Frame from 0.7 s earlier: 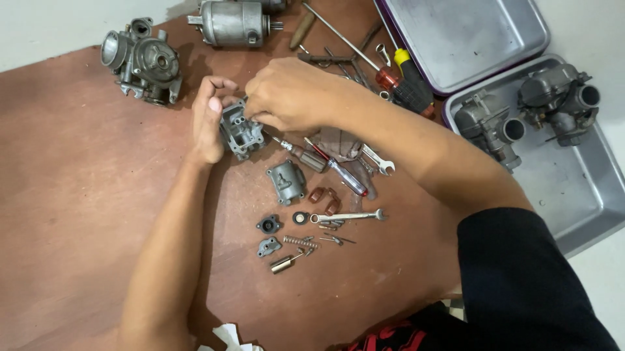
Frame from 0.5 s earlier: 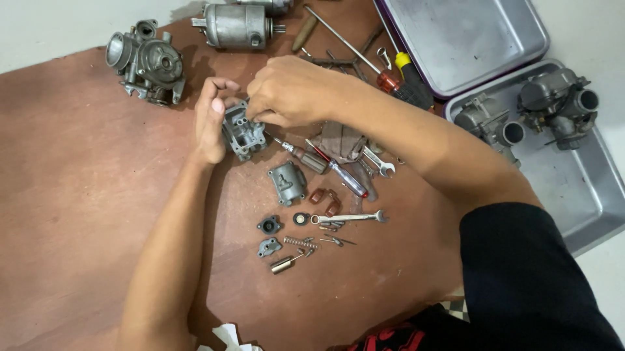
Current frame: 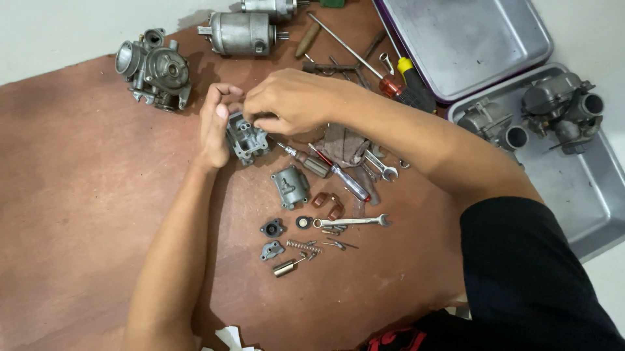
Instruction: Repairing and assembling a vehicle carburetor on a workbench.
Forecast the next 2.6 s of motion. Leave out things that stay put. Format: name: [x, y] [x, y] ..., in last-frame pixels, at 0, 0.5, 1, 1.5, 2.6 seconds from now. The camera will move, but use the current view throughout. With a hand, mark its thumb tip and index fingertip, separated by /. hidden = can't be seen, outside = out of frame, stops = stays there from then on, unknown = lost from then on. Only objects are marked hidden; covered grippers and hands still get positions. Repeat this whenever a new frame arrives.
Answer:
right hand: [257, 122]/[254, 124] [259, 123]/[261, 122] [259, 122]/[257, 122] [261, 117]/[249, 118] [311, 136]/[310, 135]

